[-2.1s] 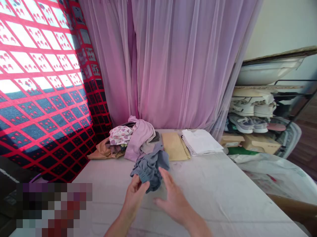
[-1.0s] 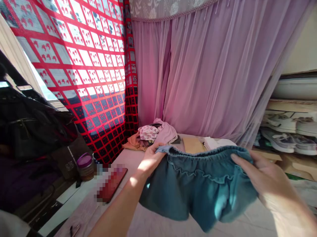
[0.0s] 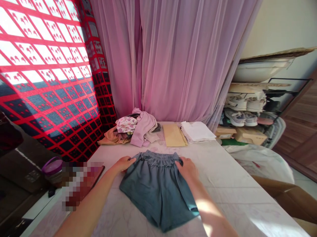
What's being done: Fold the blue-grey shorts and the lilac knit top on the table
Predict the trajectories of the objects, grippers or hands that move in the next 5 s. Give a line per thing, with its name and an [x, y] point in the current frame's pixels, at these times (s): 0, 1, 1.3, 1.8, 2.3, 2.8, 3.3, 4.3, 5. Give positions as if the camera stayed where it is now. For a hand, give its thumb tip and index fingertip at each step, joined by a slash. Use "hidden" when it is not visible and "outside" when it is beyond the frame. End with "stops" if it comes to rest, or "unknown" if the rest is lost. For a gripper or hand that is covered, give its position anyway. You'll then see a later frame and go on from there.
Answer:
blue-grey shorts: [159, 187] [162, 182] [162, 182] [162, 185] [162, 184] [166, 182] [164, 182] [171, 179] [162, 178]
left hand: [135, 158]/[133, 163] [150, 151]/[148, 152] [150, 151]/[149, 149] [160, 167]/[162, 160] [160, 166]/[161, 160] [158, 165]/[160, 158] [125, 167]/[124, 168] [140, 178]/[144, 173] [108, 175]/[112, 173]
right hand: [178, 161]/[180, 159] [176, 152]/[177, 154] [176, 152]/[176, 150] [197, 160]/[193, 154] [194, 177]/[183, 173] [222, 182]/[211, 178] [172, 182]/[168, 181] [159, 200]/[159, 204] [157, 210]/[155, 207]

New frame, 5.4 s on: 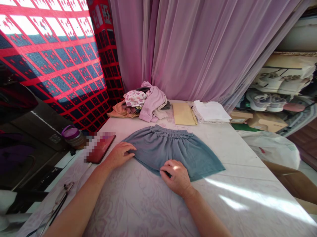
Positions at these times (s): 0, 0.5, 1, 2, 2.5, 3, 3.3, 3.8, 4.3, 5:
left hand: [133, 153]/[135, 150] [133, 153]/[133, 155] [130, 154]/[130, 156] [125, 140]/[124, 136] [150, 154]/[149, 143] [162, 181]/[163, 172] [160, 179]/[161, 179] [166, 181]/[168, 177] [171, 172]/[171, 172] [176, 177]/[173, 172]
right hand: [162, 170]/[161, 172] [160, 171]/[159, 175] [159, 175]/[159, 177] [159, 174]/[159, 177] [171, 162]/[168, 166] [176, 178]/[170, 172] [172, 177]/[168, 179] [171, 179]/[169, 176] [189, 170]/[181, 164] unknown

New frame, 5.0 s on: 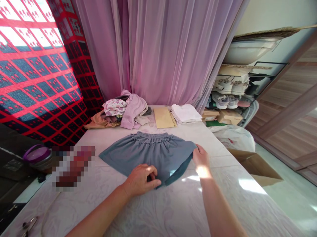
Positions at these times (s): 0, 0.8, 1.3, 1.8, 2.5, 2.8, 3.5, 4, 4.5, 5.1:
blue-grey shorts: [151, 155] [134, 156] [135, 155] [170, 147] [172, 144] [167, 146] [167, 145] [166, 144] [163, 150] [162, 150]
left hand: [159, 181]/[156, 177] [111, 145]/[112, 143] [111, 150]/[110, 150] [146, 132]/[147, 128] [149, 162]/[150, 162] [138, 166]/[142, 167] [141, 169]/[143, 169] [142, 167]/[144, 159] [144, 168]/[144, 169] [145, 168]/[142, 173]

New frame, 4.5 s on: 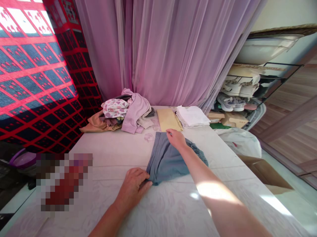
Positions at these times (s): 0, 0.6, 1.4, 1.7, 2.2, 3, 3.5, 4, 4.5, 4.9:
blue-grey shorts: [171, 159] [169, 159] [169, 155] [170, 149] [154, 114] [158, 162] [156, 163] [156, 161] [158, 162] [159, 161]
left hand: [150, 182]/[150, 182] [151, 183]/[148, 187] [145, 181]/[146, 165] [143, 172]/[145, 170] [123, 131]/[124, 129] [137, 164]/[137, 169] [138, 165]/[138, 160] [139, 167]/[142, 163] [135, 163]/[137, 163] [137, 163]/[136, 165]
right hand: [168, 135]/[165, 132] [163, 128]/[161, 129] [162, 124]/[160, 123] [168, 114]/[168, 112] [183, 111]/[182, 108] [192, 153]/[182, 146] [156, 131]/[158, 136] [155, 133]/[156, 133] [138, 151]/[141, 154] [140, 152]/[139, 154]

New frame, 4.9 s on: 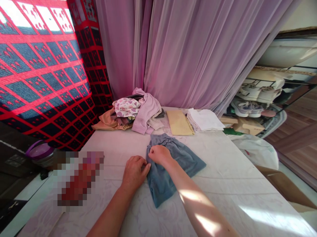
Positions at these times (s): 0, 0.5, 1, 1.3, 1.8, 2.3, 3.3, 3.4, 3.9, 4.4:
left hand: [148, 164]/[146, 166] [144, 165]/[145, 167] [149, 168]/[150, 168] [149, 169]/[150, 168] [149, 169]/[150, 168] [148, 171]/[150, 168] [160, 196]/[159, 193] [158, 196]/[157, 196] [157, 198]/[157, 200] [145, 203]/[154, 196]
right hand: [150, 154]/[149, 156] [150, 150]/[148, 153] [174, 140]/[173, 142] [168, 136]/[168, 136] [165, 135]/[165, 132] [152, 144]/[149, 141] [204, 164]/[198, 160] [204, 164]/[197, 160] [206, 163]/[198, 159] [202, 161]/[201, 161]

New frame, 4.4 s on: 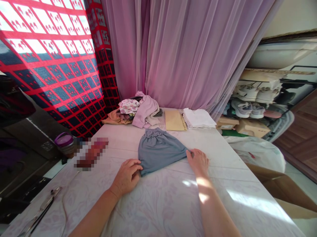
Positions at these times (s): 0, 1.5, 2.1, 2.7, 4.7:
blue-grey shorts: [158, 151] [155, 154] [157, 151] [156, 150] [158, 135]
left hand: [135, 175]/[142, 171] [137, 154]/[138, 161] [146, 174]/[148, 168] [152, 168]/[148, 165] [124, 124]/[124, 124]
right hand: [189, 151]/[189, 152] [182, 155]/[179, 155] [184, 158]/[180, 154] [183, 155]/[180, 154] [206, 135]/[208, 133]

